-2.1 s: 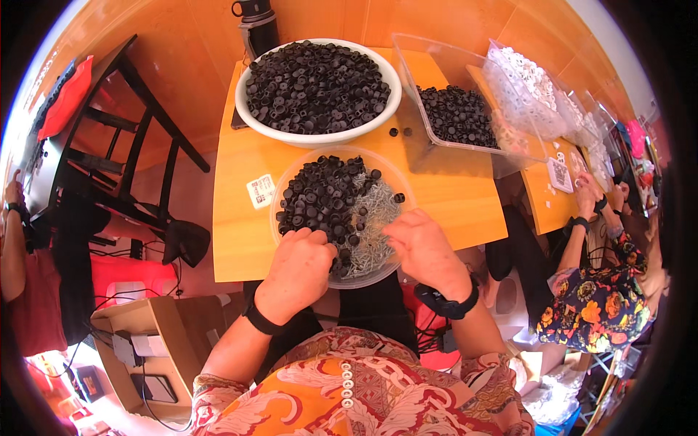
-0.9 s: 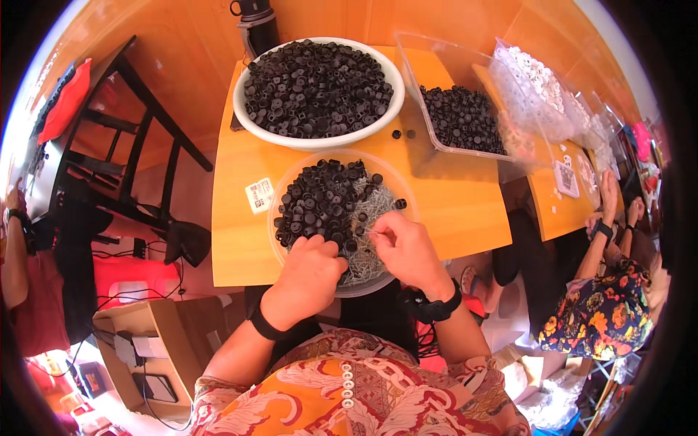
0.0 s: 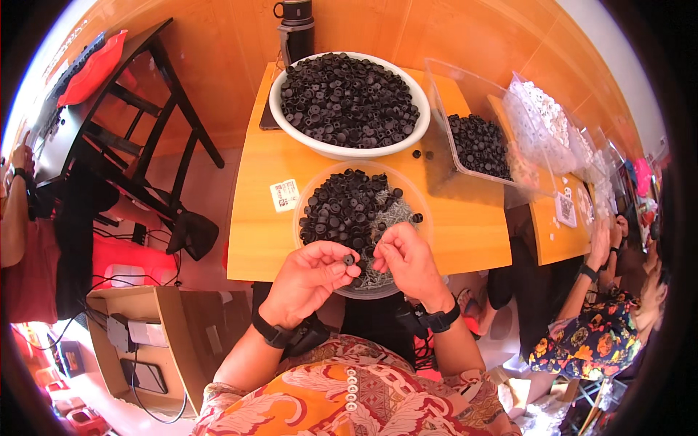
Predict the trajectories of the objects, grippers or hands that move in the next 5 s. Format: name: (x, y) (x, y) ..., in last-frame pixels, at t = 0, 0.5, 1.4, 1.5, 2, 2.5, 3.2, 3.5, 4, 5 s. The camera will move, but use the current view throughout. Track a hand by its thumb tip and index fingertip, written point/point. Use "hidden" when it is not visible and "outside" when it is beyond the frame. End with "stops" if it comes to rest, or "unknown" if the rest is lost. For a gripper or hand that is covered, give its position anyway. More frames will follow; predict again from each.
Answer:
small black plastic cap: (348, 259) (350, 264) (347, 273) (346, 274) (349, 280) (343, 284) (296, 268) (302, 269) (341, 281) (343, 284)
thin metal wire spring: (371, 257) (372, 257) (355, 263) (359, 261) (351, 277) (327, 273) (297, 267) (303, 269) (343, 282) (346, 285)
round black plastic housing: hidden hidden hidden hidden hidden hidden hidden (370, 250) (359, 269) (357, 286)
left hand: (339, 264)/(345, 250) (343, 271)/(346, 257) (337, 278)/(347, 263) (336, 280)/(346, 265) (340, 290)/(346, 272) (339, 289)/(339, 273) (289, 276)/(298, 263) (292, 276)/(301, 263) (331, 287)/(343, 275) (333, 289)/(345, 276)
right hand: (383, 246)/(383, 243) (389, 248)/(384, 240) (372, 272)/(362, 260) (374, 271)/(365, 261) (359, 280)/(357, 271) (354, 289)/(352, 278) (382, 256)/(379, 247) (376, 255)/(373, 245) (360, 277)/(366, 264) (366, 293)/(358, 278)

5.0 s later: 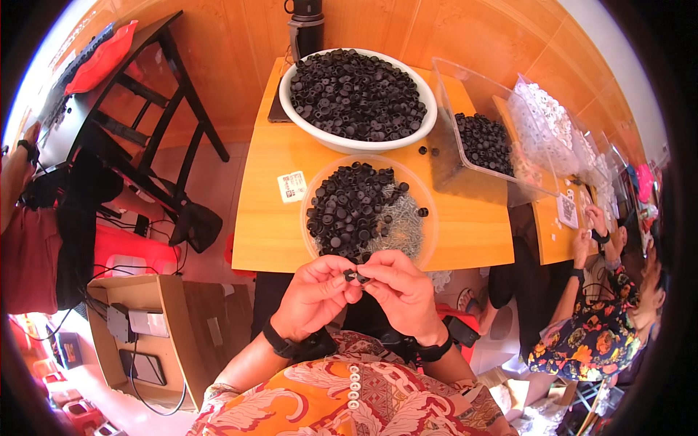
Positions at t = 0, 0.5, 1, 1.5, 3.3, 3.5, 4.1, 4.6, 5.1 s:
small black plastic cap: (349, 275) (352, 275) (353, 276) (357, 283) (360, 293) (362, 291) (359, 288) (357, 285) hidden
left hand: (339, 279)/(351, 266) (341, 278)/(353, 265) (346, 281)/(351, 273) (358, 293)/(356, 275) (359, 304)/(356, 279) (363, 301)/(359, 281) (360, 299)/(362, 275) (356, 296)/(361, 270) (328, 259)/(325, 249)
right hand: (371, 284)/(364, 268) (370, 284)/(366, 268) (376, 281)/(371, 264) (388, 277)/(373, 262) (370, 295)/(362, 282) (371, 294)/(364, 280) (368, 293)/(362, 280) (365, 292)/(360, 275) (494, 195)/(497, 184)

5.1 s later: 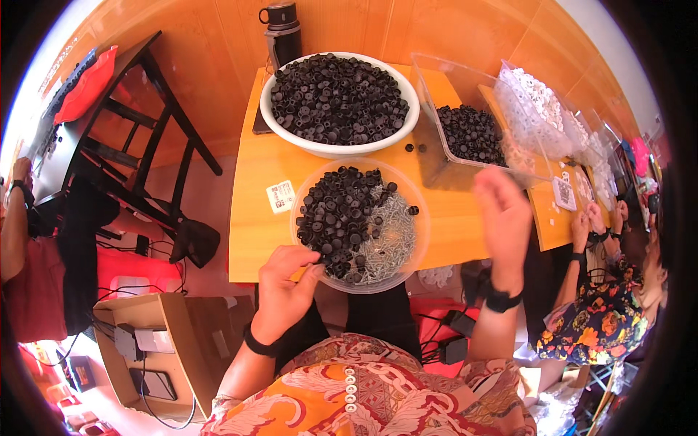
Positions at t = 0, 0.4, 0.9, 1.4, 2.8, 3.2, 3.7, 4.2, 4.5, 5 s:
small black plastic cap: hidden hidden (351, 247) (357, 270) (347, 273) (344, 281) (341, 291) (308, 271) (309, 272) (342, 282)
thin metal wire spring: hidden hidden (371, 238) (363, 268) (349, 278) (350, 284) (344, 291) (310, 271) (310, 271) (345, 284)
round black plastic housing: hidden hidden hidden hidden hidden hidden hidden hidden (343, 258) (360, 275)
left hand: (318, 267)/(315, 257) (345, 256)/(356, 241) (349, 256)/(352, 239) (360, 279)/(365, 259) (341, 279)/(346, 265) (344, 281)/(349, 270) (340, 297)/(342, 285) (302, 277)/(306, 264) (303, 279)/(307, 264) (337, 289)/(338, 279)
right hand: (480, 187)/(483, 174) (387, 241)/(382, 232) (378, 248)/(376, 239) (370, 266)/(356, 266) (352, 286)/(349, 292) (355, 285)/(352, 297) (350, 292)/(350, 299) (331, 258)/(322, 247) (348, 260)/(339, 245) (371, 281)/(357, 264)

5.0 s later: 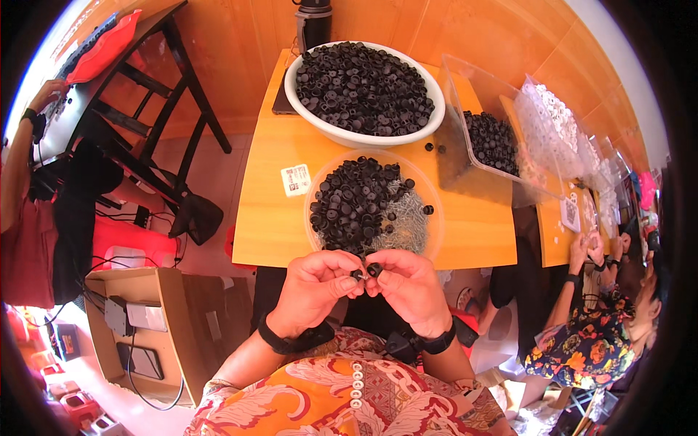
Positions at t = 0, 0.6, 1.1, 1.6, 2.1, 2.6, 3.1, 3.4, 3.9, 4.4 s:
small black plastic cap: (357, 275) (355, 276) (357, 281) (363, 285) (365, 285) (368, 289) (372, 294) (370, 296) (363, 300) (361, 295)
round black plastic housing: (374, 269) (365, 274) (379, 278) (376, 282) (369, 282) (372, 288) (375, 293) (372, 295) (366, 299) (363, 294)
left hand: (351, 281)/(353, 271) (349, 285)/(351, 267) (352, 290)/(353, 274) (361, 296)/(363, 283) (362, 296)/(359, 284) (356, 296)/(362, 291) (359, 300)/(366, 296) (363, 301)/(363, 296) (364, 312)/(367, 286) (359, 308)/(359, 282)
right hand: (385, 276)/(373, 258) (369, 284)/(363, 263) (392, 282)/(378, 266) (389, 286)/(375, 268) (378, 289)/(372, 269) (376, 293)/(371, 278) (379, 299)/(373, 285) (377, 300)/(370, 286) (373, 305)/(364, 291) (370, 298)/(365, 285)

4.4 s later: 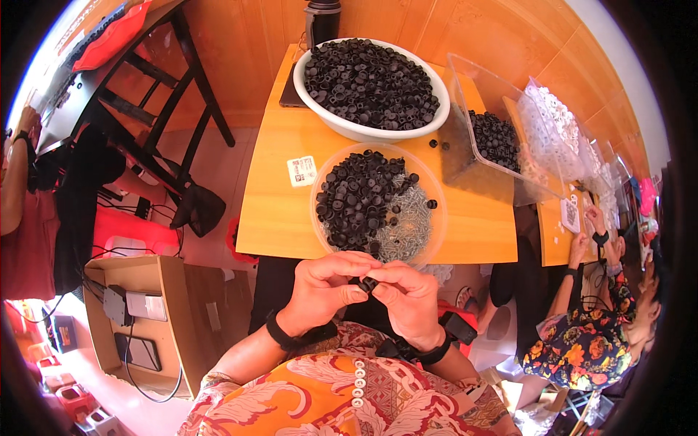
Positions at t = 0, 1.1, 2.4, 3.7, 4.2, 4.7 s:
small black plastic cap: hidden hidden hidden (366, 254) (343, 237) (348, 239)
left hand: (365, 298)/(366, 271) (351, 281)/(365, 260) outside (366, 261)/(370, 248) (336, 242)/(342, 229) (340, 242)/(348, 230)
right hand: (375, 288)/(371, 275) (368, 285)/(367, 267) (431, 224)/(429, 209) (399, 250)/(388, 252) (402, 243)/(395, 234) (407, 239)/(402, 233)

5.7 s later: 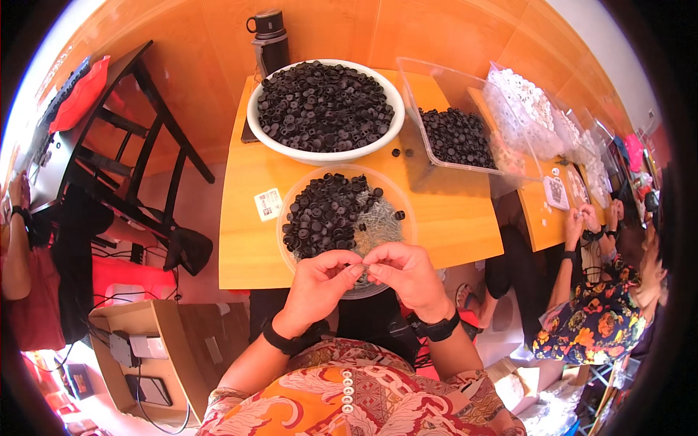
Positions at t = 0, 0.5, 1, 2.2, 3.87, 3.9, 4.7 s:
small black plastic cap: hidden hidden hidden (328, 272) (293, 267) stops
thin metal wire spring: (364, 265) (367, 255) hidden (344, 271) (295, 267) stops
left hand: (360, 269)/(363, 262) (364, 263)/(365, 264) (364, 266)/(368, 263) (318, 276)/(330, 264) (292, 278)/(296, 263) (285, 275)/(290, 261) (282, 276)/(287, 263)
right hand: (372, 269)/(365, 264) (374, 260)/(371, 251) (392, 248)/(383, 236) (352, 279)/(351, 270) (355, 259)/(354, 245) (358, 256)/(357, 242) (344, 252)/(346, 242)

